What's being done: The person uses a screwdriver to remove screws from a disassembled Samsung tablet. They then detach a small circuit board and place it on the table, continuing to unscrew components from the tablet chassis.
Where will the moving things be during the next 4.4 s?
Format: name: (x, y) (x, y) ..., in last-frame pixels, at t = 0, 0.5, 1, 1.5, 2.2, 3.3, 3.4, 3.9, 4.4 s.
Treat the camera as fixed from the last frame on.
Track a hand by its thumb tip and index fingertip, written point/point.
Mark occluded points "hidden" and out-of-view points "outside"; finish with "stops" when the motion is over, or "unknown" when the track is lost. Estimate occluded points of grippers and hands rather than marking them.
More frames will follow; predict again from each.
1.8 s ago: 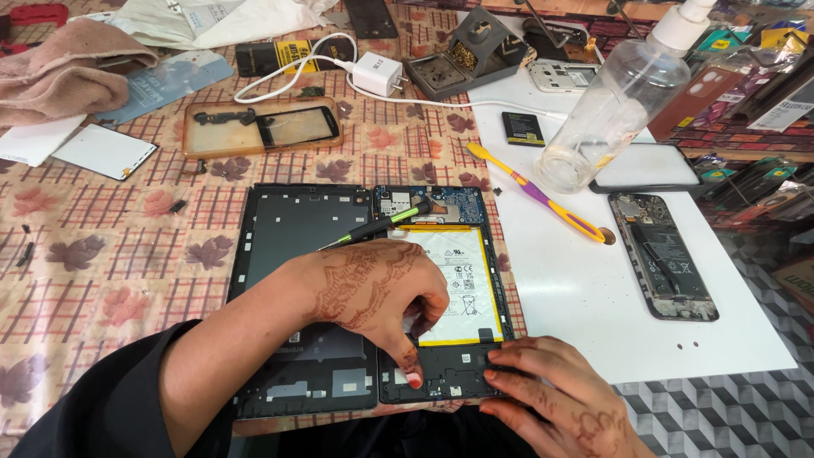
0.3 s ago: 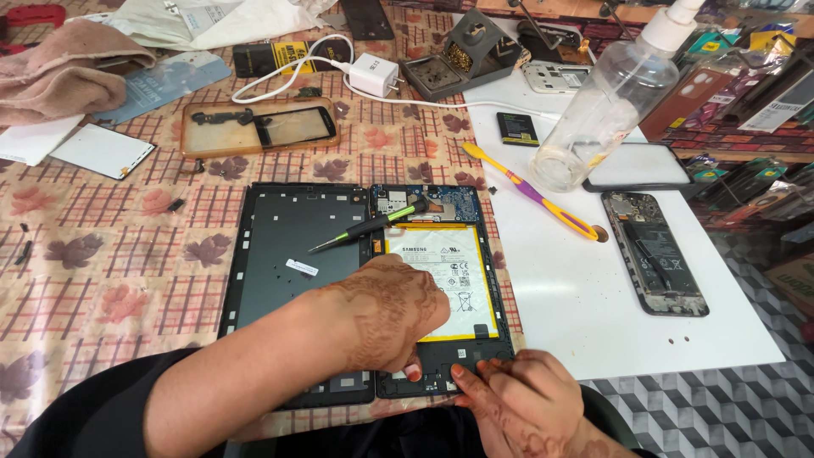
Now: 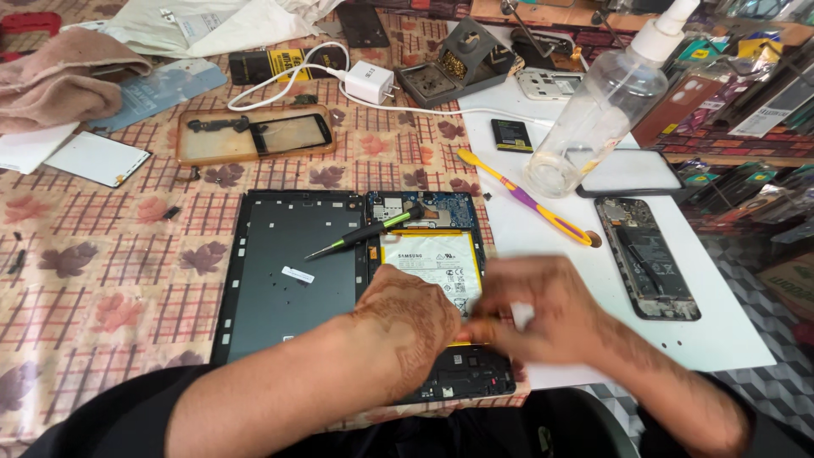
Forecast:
black and green screwdriver: (369, 232) (382, 225) (449, 149) (469, 148) (436, 159) (395, 209) (397, 206) (426, 229) (406, 282)
left hand: (407, 363)/(419, 336) (409, 384)/(414, 316) (355, 294)/(351, 254) (277, 276)/(267, 236) (324, 258)/(315, 213) (325, 261)/(316, 218) (326, 261)/(316, 220) (372, 311)/(340, 284) (365, 348)/(360, 322)
right hand: (467, 340)/(481, 319) (404, 226)/(392, 209) (467, 97)/(465, 80) (476, 113)/(492, 81) (431, 194)/(443, 112) (384, 222)/(434, 177) (387, 220)/(437, 174) (424, 256)/(454, 160) (411, 311)/(424, 217)

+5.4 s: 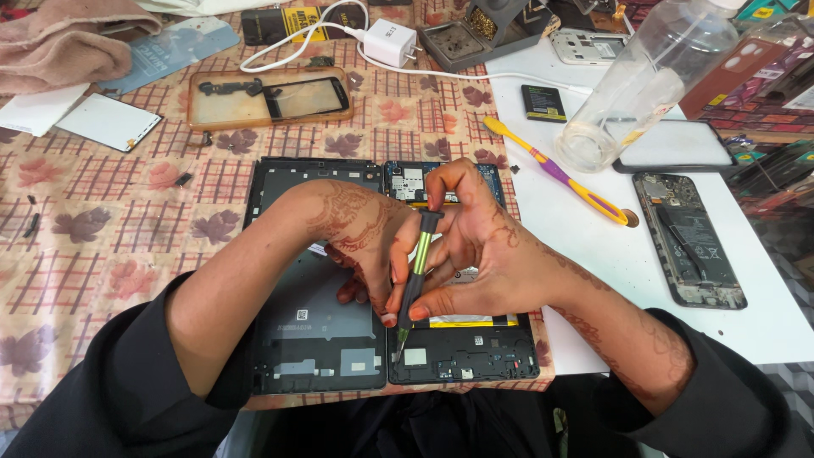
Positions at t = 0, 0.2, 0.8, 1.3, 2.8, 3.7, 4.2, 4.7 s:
black and green screwdriver: (415, 280) (414, 280) (415, 281) (415, 282) (406, 282) (424, 316) (425, 320) (421, 313)
left hand: (381, 321)/(388, 317) (381, 320)/(387, 315) (380, 322)/(390, 319) (379, 320)/(389, 317) (378, 326)/(366, 301) (377, 326)/(352, 298) (381, 326)/(353, 298) (380, 323)/(359, 304)
right hand: (422, 309)/(430, 214) (421, 308)/(430, 211) (422, 311)/(431, 216) (421, 312)/(431, 217) (412, 330)/(419, 219) (426, 359)/(438, 268) (425, 371)/(423, 273) (438, 365)/(444, 273)

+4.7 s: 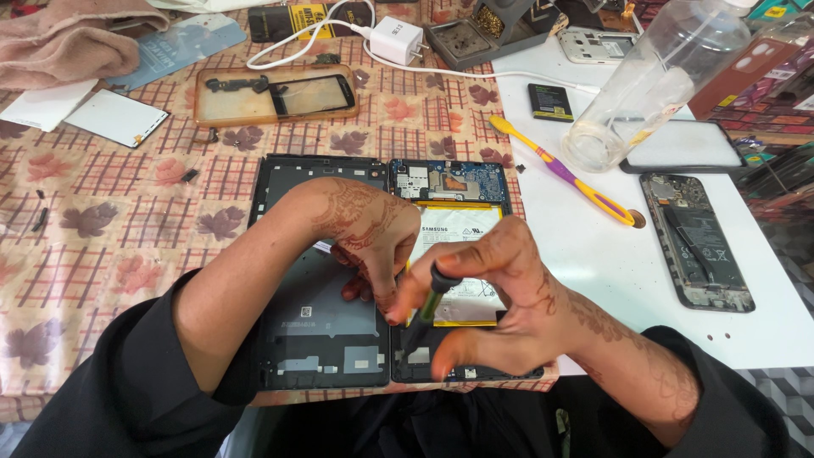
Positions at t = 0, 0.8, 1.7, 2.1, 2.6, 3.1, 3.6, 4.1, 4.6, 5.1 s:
black and green screwdriver: (425, 312) (420, 321) (420, 337) (429, 340) (431, 335) (442, 328) (431, 326) (456, 244) (411, 246) (409, 252)
left hand: (383, 321)/(362, 302) (379, 307)/(369, 296) (384, 316)/(367, 293) (390, 318)/(364, 285) (392, 322)/(368, 292) (299, 253)/(287, 222) (308, 259)/(300, 218) (340, 265)/(332, 238) (322, 255)/(323, 225) (325, 255)/(321, 216)
right hand: (441, 364)/(448, 272) (435, 372)/(437, 285) (418, 381)/(433, 302) (431, 408)/(443, 303) (431, 380)/(455, 296) (444, 406)/(468, 280) (436, 365)/(452, 284) (435, 272)/(487, 194) (423, 262)/(436, 238) (419, 268)/(432, 245)

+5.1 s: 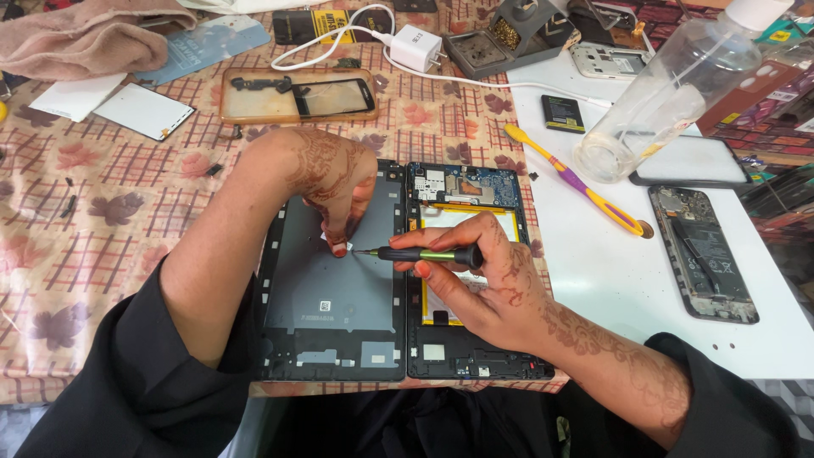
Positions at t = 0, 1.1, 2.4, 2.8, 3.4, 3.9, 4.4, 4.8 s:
black and green screwdriver: (420, 254) (615, 253) (626, 346) (625, 346) (637, 356) (617, 393) stops
left hand: (333, 255)/(331, 216) (407, 318)/(453, 304) (493, 386)/(521, 373) (493, 386)/(518, 374) (493, 387)/(519, 373) (490, 385)/(505, 377) (497, 390)/(500, 375) (492, 389)/(508, 375)
right hand: (429, 270)/(443, 248) (623, 249)/(650, 226) (647, 342)/(663, 312) (648, 344)/(664, 313) (653, 357)/(682, 328) (605, 407)/(639, 354) (668, 379)/(606, 368) (680, 379)/(616, 384)

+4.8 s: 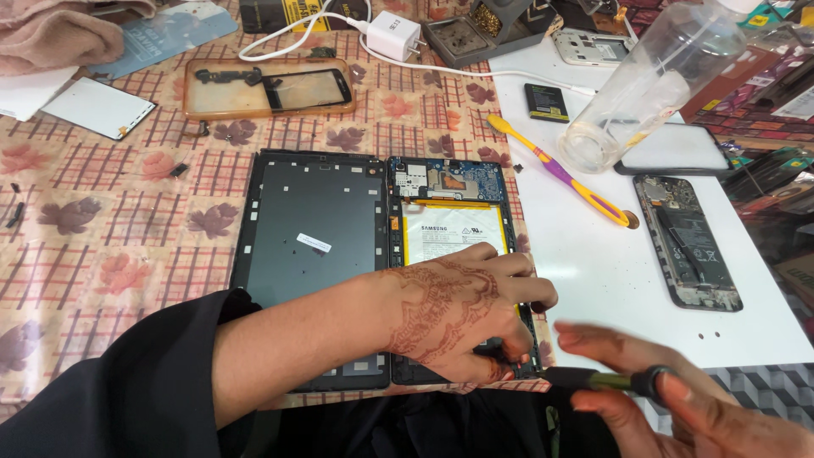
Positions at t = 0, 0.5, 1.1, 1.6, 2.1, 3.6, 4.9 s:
black and green screwdriver: (598, 380) (596, 392) (606, 380) (622, 382) (611, 380) (578, 351) (392, 199)
left hand: (481, 385)/(497, 369) (484, 383)/(503, 370) (470, 384)/(507, 360) (468, 384)/(512, 346) (438, 407)/(518, 348) (431, 384)/(506, 342) (334, 218)/(357, 155)
right hand: (665, 365)/(603, 372) (650, 377)/(600, 381) (673, 365)/(608, 363) (671, 392)/(592, 365) (673, 362)/(591, 365) (578, 366)/(630, 346) (389, 212)/(447, 149)

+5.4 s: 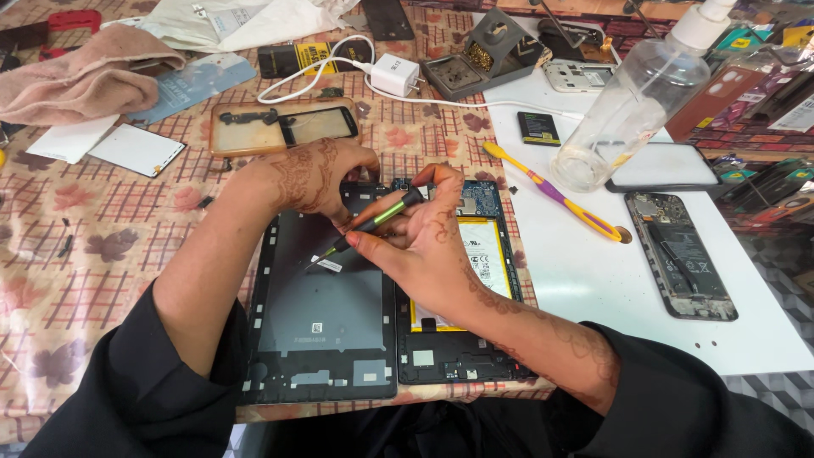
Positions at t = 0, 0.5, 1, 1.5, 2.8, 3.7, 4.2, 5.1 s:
black and green screwdriver: (366, 228) (368, 229) (408, 230) (513, 266) (499, 300) (516, 365) stops
left hand: (341, 231)/(368, 178) (342, 230)/(369, 177) (352, 226)/(367, 176) (432, 288)/(464, 211) (429, 361)/(481, 238) (431, 362)/(487, 244) (430, 359)/(484, 245) (429, 352)/(488, 243)
right hand: (363, 237)/(408, 188) (364, 238)/(407, 189) (407, 243)/(457, 179) (515, 271)/(539, 200) (497, 312)/(525, 232) (513, 388)/(528, 321) (512, 397)/(550, 338) (518, 383)/(524, 338)

